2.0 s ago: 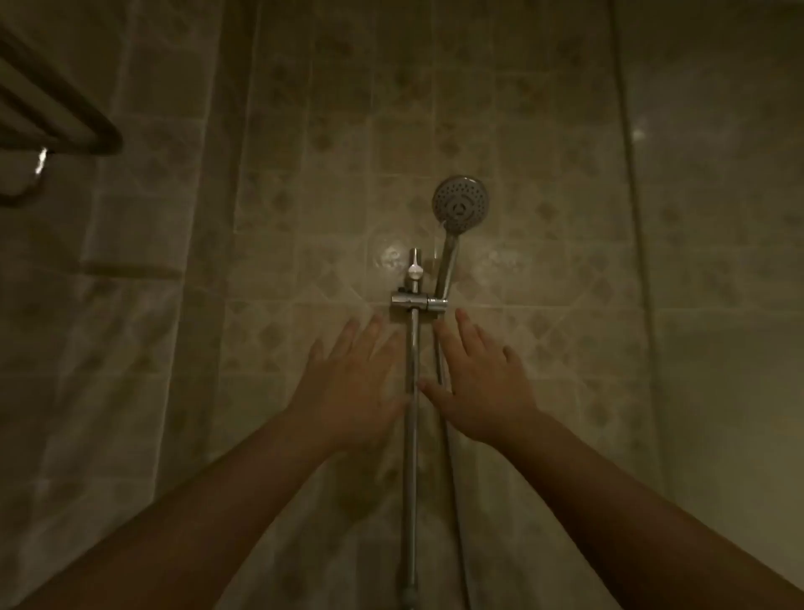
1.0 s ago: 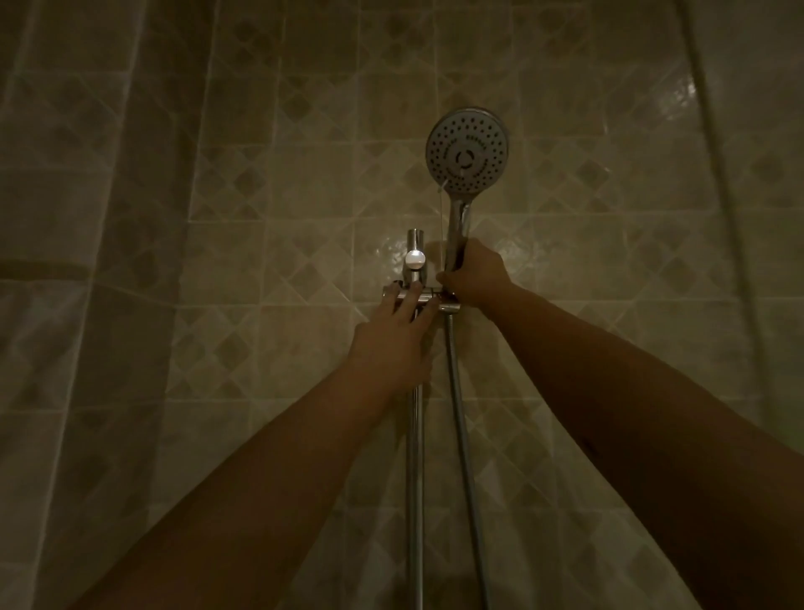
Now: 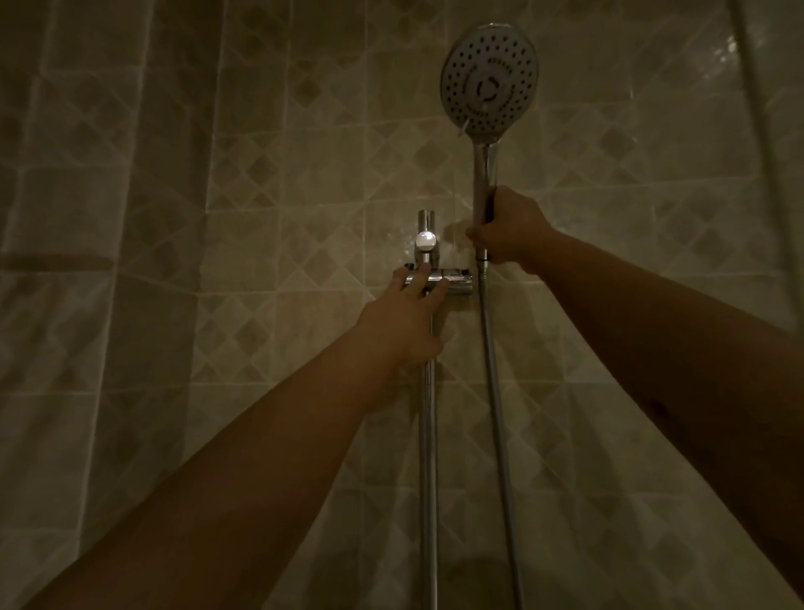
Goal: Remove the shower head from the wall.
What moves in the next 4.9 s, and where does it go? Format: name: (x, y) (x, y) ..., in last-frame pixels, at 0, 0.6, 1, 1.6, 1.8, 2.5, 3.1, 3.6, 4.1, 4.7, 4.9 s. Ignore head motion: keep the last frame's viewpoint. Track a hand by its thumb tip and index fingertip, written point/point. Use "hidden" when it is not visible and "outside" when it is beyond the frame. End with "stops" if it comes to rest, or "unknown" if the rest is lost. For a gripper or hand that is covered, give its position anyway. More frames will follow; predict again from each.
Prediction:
chrome handheld shower head: (486, 138) (463, 293) (461, 376) (480, 463) (486, 473) (476, 462) (464, 465) (459, 467) (465, 453) (463, 463) (459, 456)
metal shower hose: (499, 440) outside outside outside outside outside outside outside outside outside outside
left hand: (443, 337)/(442, 277) (469, 436)/(471, 436) (464, 511)/(470, 523) (487, 607)/(494, 602) outside outside outside outside/(464, 609) outside (457, 604)/outside (464, 609)/outside
right hand: (462, 232)/(480, 210) (442, 397)/(445, 381) (428, 447)/(443, 437) (442, 511)/(456, 502) (447, 517)/(462, 521) (439, 508)/(457, 513) (425, 512)/(434, 507) (420, 513)/(430, 503) (423, 499)/(432, 486) (420, 505)/(433, 501) (416, 502)/(425, 486)

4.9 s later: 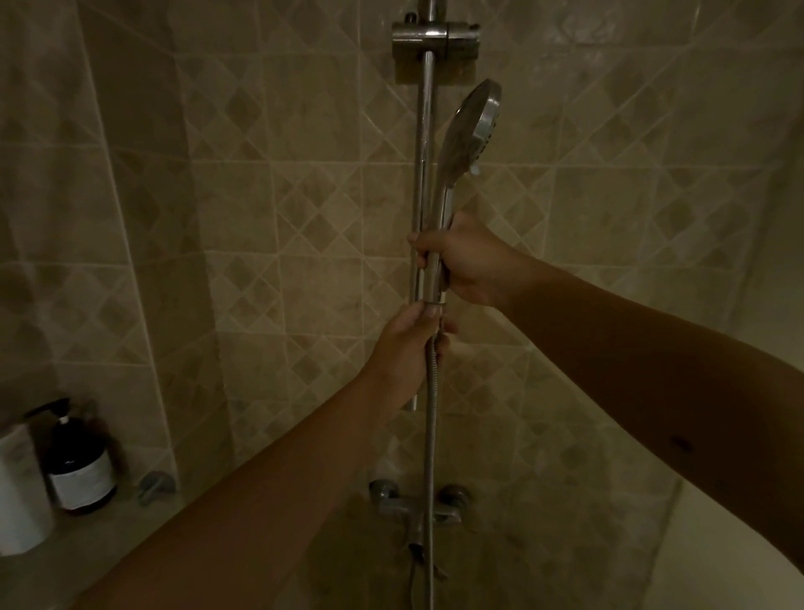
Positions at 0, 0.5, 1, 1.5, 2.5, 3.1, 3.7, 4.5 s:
chrome handheld shower head: (446, 187) (447, 182) (443, 189) (435, 192) (438, 197) (435, 196) (433, 200) (471, 202)
left hand: (439, 311)/(448, 316) (433, 307)/(449, 308) (436, 307)/(443, 310) (437, 318)/(435, 321) (426, 324)/(435, 327) (424, 316)/(444, 321) (425, 322)/(440, 326) (448, 327)/(453, 333)
right hand: (407, 240)/(415, 230) (409, 234)/(417, 223) (404, 240)/(415, 231) (399, 247)/(413, 237) (400, 249)/(416, 239) (398, 247)/(416, 238) (397, 255)/(416, 246) (432, 251)/(444, 249)

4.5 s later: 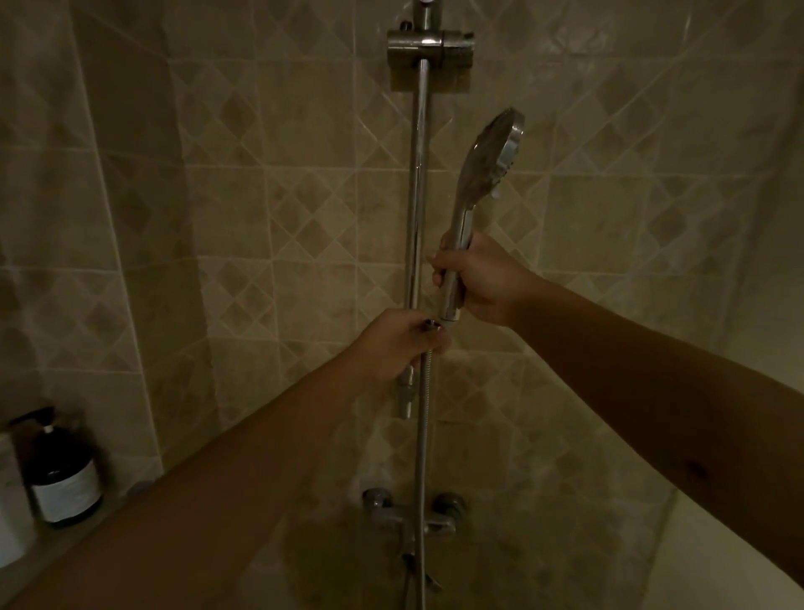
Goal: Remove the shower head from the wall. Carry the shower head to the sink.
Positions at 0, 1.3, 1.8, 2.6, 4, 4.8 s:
chrome handheld shower head: (465, 209) (523, 30) (501, 39) (527, 120) hidden hidden
metal shower hose: (421, 470) (473, 237) (463, 233) (466, 271) hidden hidden
left hand: (443, 334)/(447, 340) (485, 15)/(483, 21) (470, 21)/outside (497, 183)/(485, 152) unknown
right hand: (426, 258)/(439, 256) (470, 77)/(474, 68) (454, 91)/(457, 87) (488, 161)/(496, 164) outside unknown

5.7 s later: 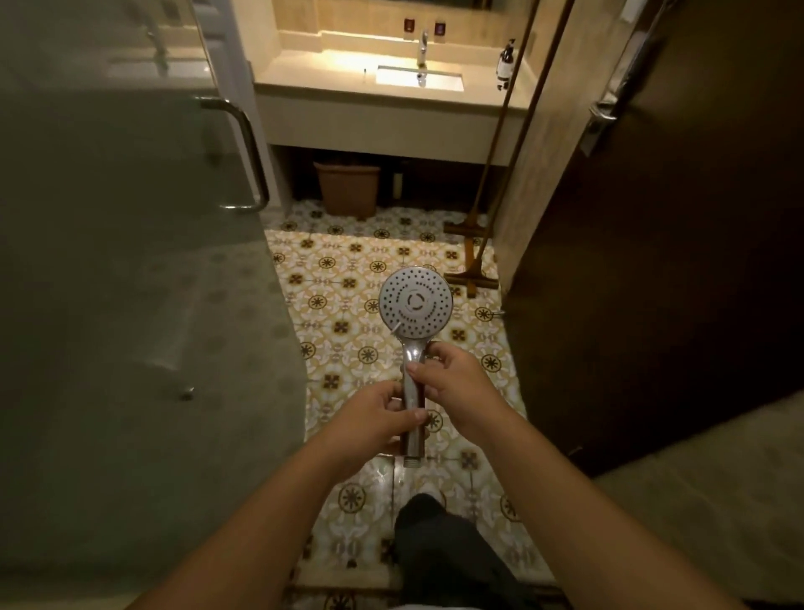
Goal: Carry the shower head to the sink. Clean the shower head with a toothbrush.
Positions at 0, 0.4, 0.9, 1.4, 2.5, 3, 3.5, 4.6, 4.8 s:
chrome handheld shower head: (415, 347) (436, 231) (418, 159) (403, 115) (362, 57) (362, 51) (350, 57) stops
white toothbrush with dark bristles: hidden (364, 79) (364, 79) (364, 79) (364, 79) (364, 79) (365, 85) (359, 61) (359, 63)
left hand: (424, 412)/(428, 399) (446, 265)/(448, 259) (424, 183)/(424, 183) (406, 132)/(405, 134) (367, 61)/(365, 59) (367, 56)/(366, 57) (355, 61)/(353, 63) stops
right hand: (405, 365)/(405, 358) (430, 244)/(429, 238) (414, 169)/(412, 165) (399, 124)/(398, 122) (359, 62)/(357, 64) (361, 54)/(360, 54) (365, 72)/(367, 75) (363, 53)/(357, 45) (363, 51)/(357, 46)

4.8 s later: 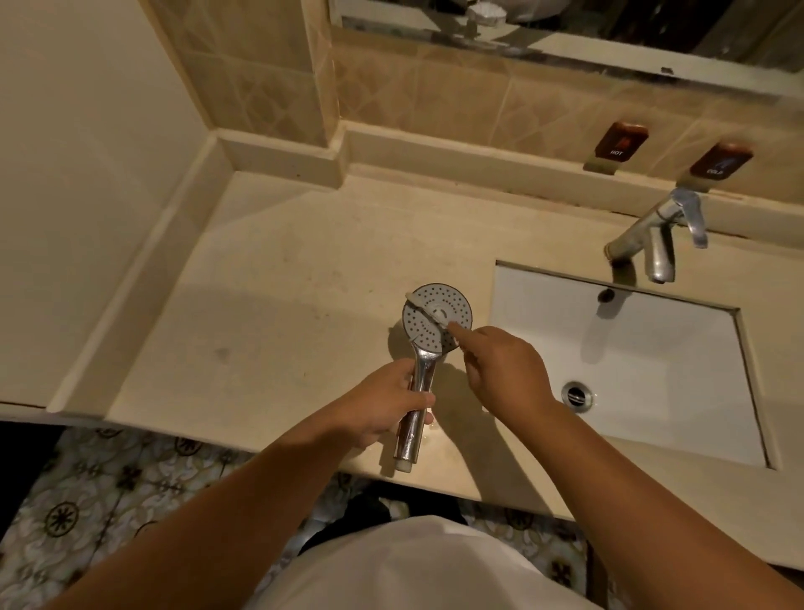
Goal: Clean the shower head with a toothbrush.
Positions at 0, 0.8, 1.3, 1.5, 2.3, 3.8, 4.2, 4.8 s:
chrome handheld shower head: (427, 360) (438, 358) (437, 362) (436, 364) (431, 356) (426, 339) stops
white toothbrush with dark bristles: (445, 327) (457, 327) (456, 341) (462, 330) (474, 322) (469, 345) (485, 326) (494, 315)
left hand: (436, 396)/(437, 376) (446, 396)/(447, 372) (447, 398)/(448, 378) (445, 400)/(446, 381) (438, 395)/(438, 372) (435, 379)/(434, 360) stops
right hand: (468, 355)/(449, 324) (472, 333)/(468, 345) (469, 346)/(467, 357) (475, 331)/(472, 346) (484, 323)/(482, 341) (486, 356)/(486, 369) (501, 336)/(500, 347) (510, 323)/(511, 336)

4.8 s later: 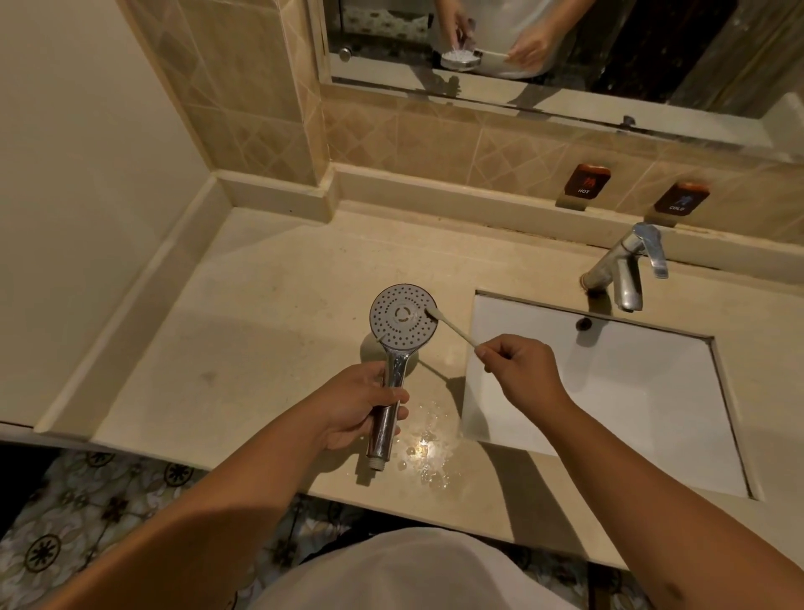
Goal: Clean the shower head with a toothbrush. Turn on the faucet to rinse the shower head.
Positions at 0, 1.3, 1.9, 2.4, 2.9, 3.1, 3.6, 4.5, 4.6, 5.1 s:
chrome handheld shower head: (397, 358) (402, 375) (403, 374) (396, 371) (393, 369) (392, 368) (377, 367) (377, 376) (390, 375) (522, 375)
white toothbrush with dark bristles: (469, 341) (438, 364) (451, 347) (442, 358) (452, 340) (443, 351) (449, 365) (421, 380) (429, 380) (429, 380)
left hand: (403, 398)/(408, 380) (408, 416)/(411, 396) (409, 413)/(410, 394) (404, 410)/(406, 392) (399, 409)/(403, 390) (399, 408)/(401, 390) (385, 407)/(386, 389) (377, 415)/(386, 398) (389, 414)/(397, 399) (520, 412)/(523, 399)
right hand: (478, 347)/(477, 359) (448, 367)/(449, 382) (459, 355)/(456, 369) (450, 362)/(451, 376) (462, 346)/(461, 358) (455, 357)/(454, 369) (461, 378)/(449, 373) (427, 387)/(424, 401) (447, 389)/(440, 406) (645, 314)/(633, 319)

